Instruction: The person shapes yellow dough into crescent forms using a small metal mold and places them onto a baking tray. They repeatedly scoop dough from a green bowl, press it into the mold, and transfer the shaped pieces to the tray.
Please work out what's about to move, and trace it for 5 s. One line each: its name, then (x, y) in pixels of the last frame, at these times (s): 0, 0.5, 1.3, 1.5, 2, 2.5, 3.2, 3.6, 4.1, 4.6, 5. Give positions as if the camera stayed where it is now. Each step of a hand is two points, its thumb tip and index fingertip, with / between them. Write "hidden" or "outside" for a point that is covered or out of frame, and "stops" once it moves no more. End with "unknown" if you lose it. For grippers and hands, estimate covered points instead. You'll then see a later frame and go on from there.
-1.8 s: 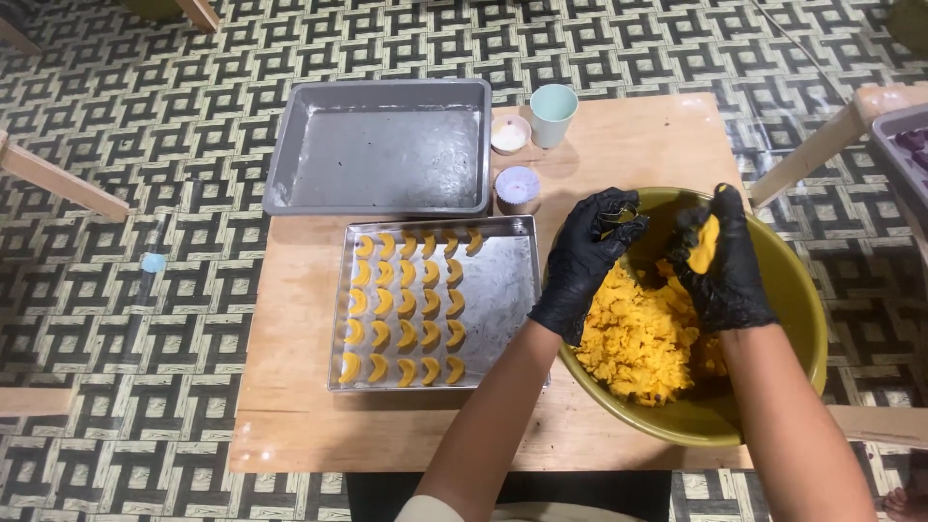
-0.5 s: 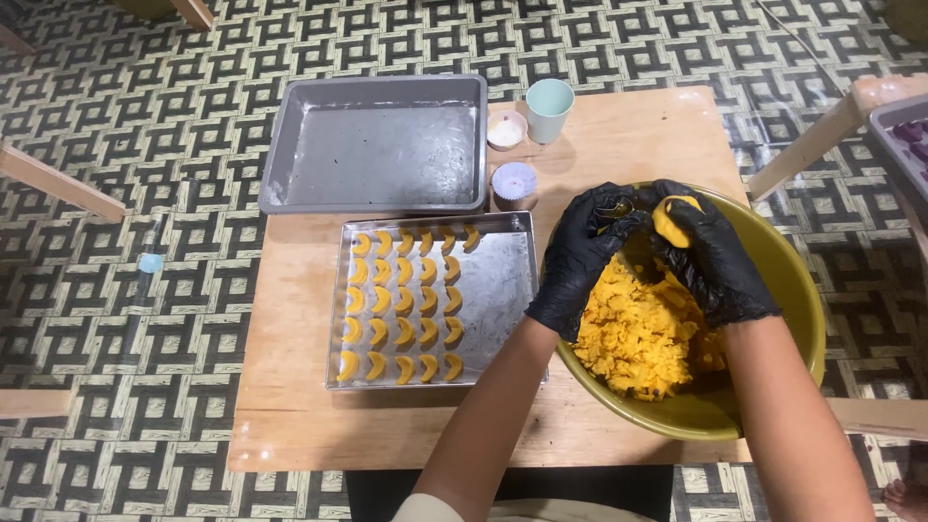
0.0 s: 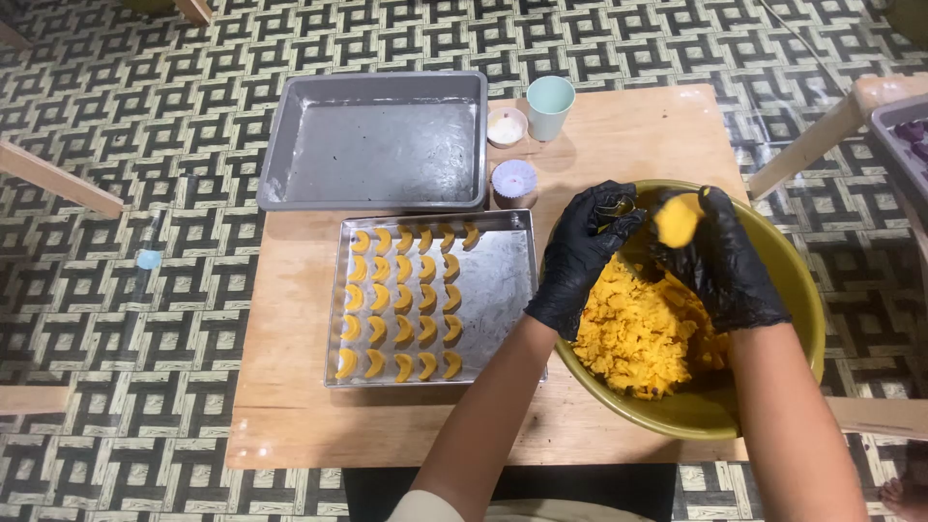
lump of yellow dough: (677, 220) (698, 234) (715, 221) (701, 221) (715, 225) (668, 198) (676, 199) (702, 223) (665, 214) (710, 225) (667, 206)
right hand: (699, 196)/(678, 202) (722, 176)/(688, 198) (748, 178)/(694, 195) (741, 181)/(689, 190) (757, 180)/(702, 189) (693, 198)/(667, 198) (708, 187)/(677, 184) (721, 187)/(684, 189) (678, 196)/(665, 189) (729, 178)/(695, 203) (673, 193)/(667, 180)

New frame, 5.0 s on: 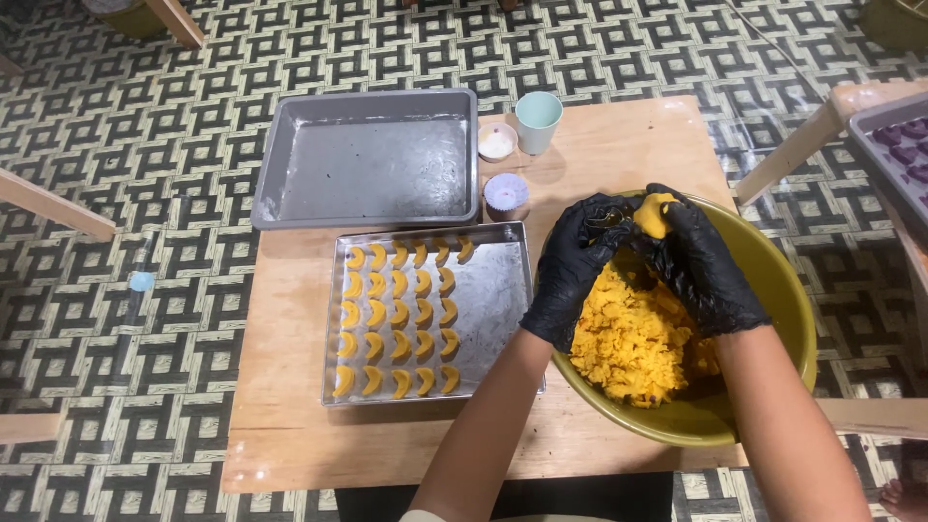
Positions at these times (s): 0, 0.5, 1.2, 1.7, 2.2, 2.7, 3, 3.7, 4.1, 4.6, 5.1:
lump of yellow dough: (654, 215) (686, 236) (661, 211) (657, 218) (657, 218) (668, 205) (670, 208) (666, 211) (662, 215) (657, 227) (654, 231)
right hand: (659, 201)/(653, 190) (702, 192)/(672, 214) (654, 210)/(660, 209) (644, 206)/(648, 211) (648, 209)/(650, 210) (637, 214)/(657, 194) (638, 217)/(660, 195) (635, 216)/(654, 200) (647, 209)/(655, 202) (664, 196)/(658, 207) (654, 190)/(649, 211)

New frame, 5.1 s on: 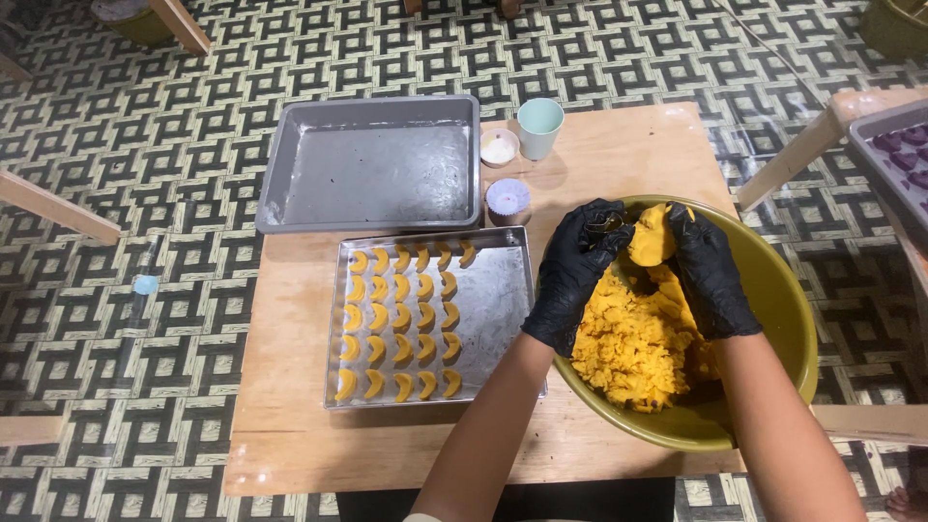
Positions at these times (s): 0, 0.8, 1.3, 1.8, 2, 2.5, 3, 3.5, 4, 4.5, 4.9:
small metal crescent mold: (609, 225) (610, 223) (611, 223) (622, 231) (636, 235) (636, 235) (633, 232) stops
left hand: (628, 242)/(614, 206) (634, 234)/(616, 203) (635, 233)/(618, 202) (642, 243)/(628, 199) (656, 256)/(648, 203) (647, 246)/(644, 209) (643, 241)/(635, 216) (636, 234)/(637, 220) (626, 230)/(629, 224) (630, 232)/(632, 224) (632, 225)/(624, 206)
right hand: (655, 194)/(649, 216) (645, 207)/(645, 216) (648, 210)/(648, 229) (653, 215)/(647, 232) (670, 194)/(656, 222) (676, 191)/(639, 199) (669, 206)/(639, 200) (664, 207)/(636, 204) (663, 204)/(631, 201) (660, 208)/(629, 198) (651, 207)/(626, 203)

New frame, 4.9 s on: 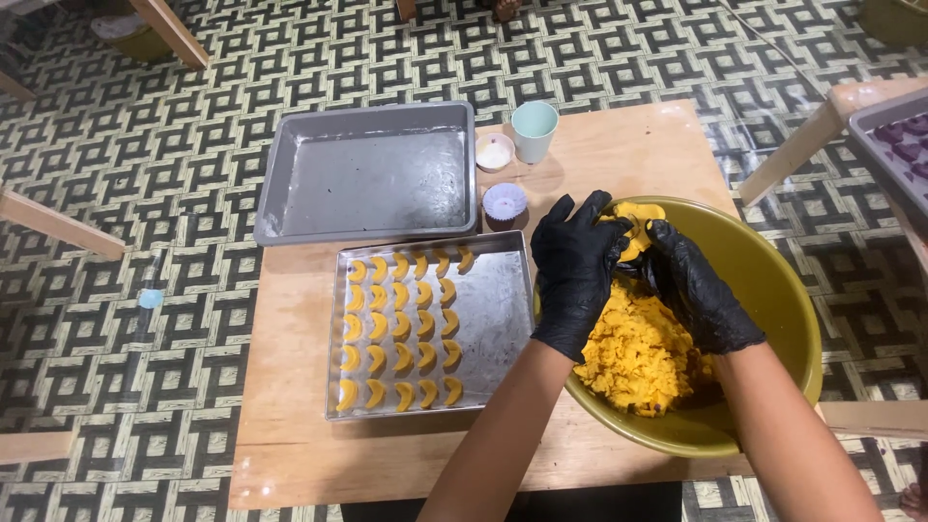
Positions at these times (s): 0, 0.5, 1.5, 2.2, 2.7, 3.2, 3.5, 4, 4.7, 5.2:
lump of yellow dough: (635, 228) (636, 228) (638, 225) (637, 224) (641, 226) (651, 222) (652, 220) (645, 229) (639, 242) (648, 231)
left hand: (628, 227)/(620, 208) (638, 212)/(609, 186) (644, 233)/(617, 201) (636, 238)/(622, 212) (630, 241)/(627, 215) (631, 243)/(642, 223) (634, 246)/(638, 221) stops
right hand: (645, 209)/(621, 205) (618, 245)/(617, 215) (628, 222)/(625, 216) (619, 221)/(645, 243) (610, 234)/(631, 231) (653, 212)/(653, 218) (651, 206)/(652, 209) (671, 223)/(670, 216) (642, 229)/(645, 231) (632, 234)/(634, 229)

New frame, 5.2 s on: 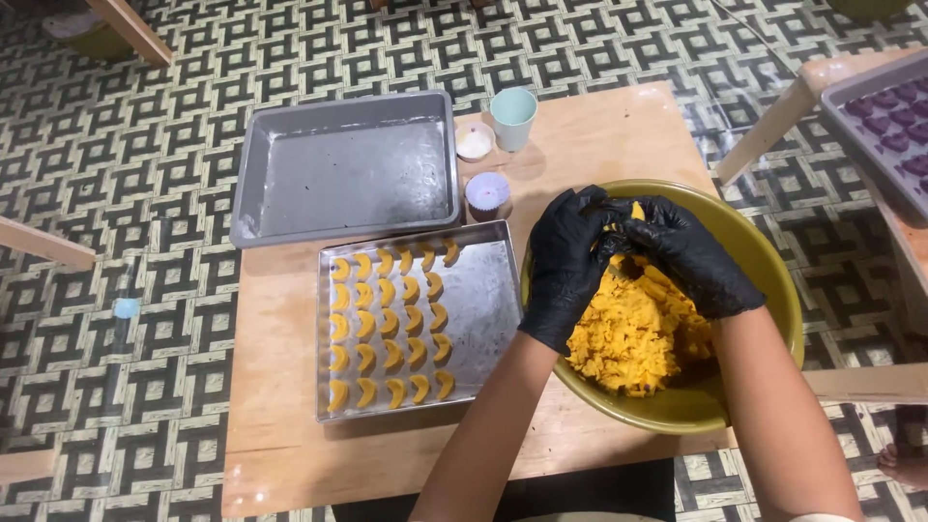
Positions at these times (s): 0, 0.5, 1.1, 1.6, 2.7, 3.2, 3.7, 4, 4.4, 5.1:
lump of yellow dough: (635, 213) (637, 215) (627, 222) (632, 224) (629, 246) (629, 226) (626, 231) (623, 232) stops
left hand: (622, 230)/(619, 207) (625, 229)/(609, 195) (628, 228)/(611, 187) (634, 228)/(610, 182) (647, 258)/(622, 196) (629, 247)/(619, 207) (621, 250)/(613, 204) (632, 226)/(592, 187) (633, 246)/(611, 199) (631, 252)/(610, 201)
right hand: (619, 217)/(621, 212) (610, 223)/(620, 217) (629, 202)/(626, 203) (629, 198)/(630, 194) (635, 224)/(632, 218) (641, 239)/(623, 220) (623, 248)/(612, 220) (617, 244)/(610, 219) stops

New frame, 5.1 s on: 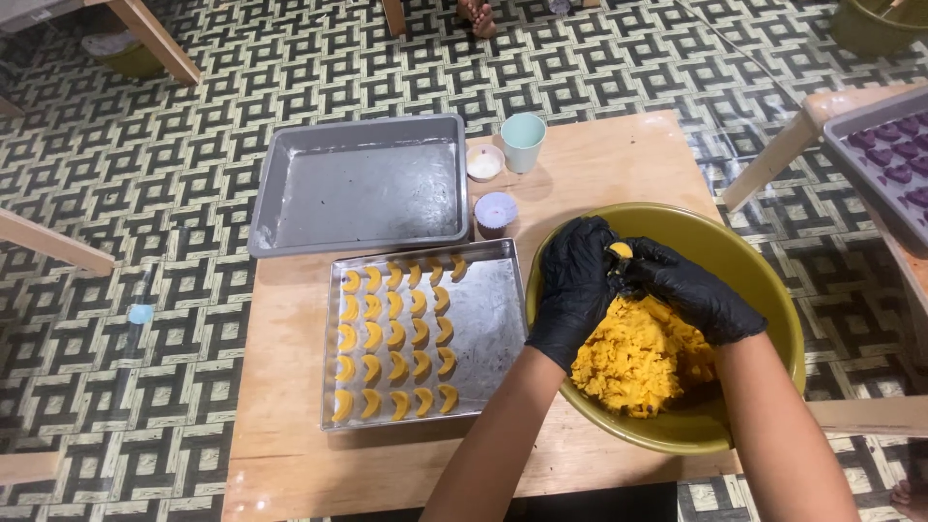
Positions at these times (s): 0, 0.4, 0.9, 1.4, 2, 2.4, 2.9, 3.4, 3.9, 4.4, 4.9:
left hand: (632, 275)/(612, 226) (636, 268)/(611, 227) (639, 249)/(610, 212) (633, 266)/(607, 213) (636, 264)/(594, 208) (637, 271)/(588, 213) (645, 276)/(593, 214) stops

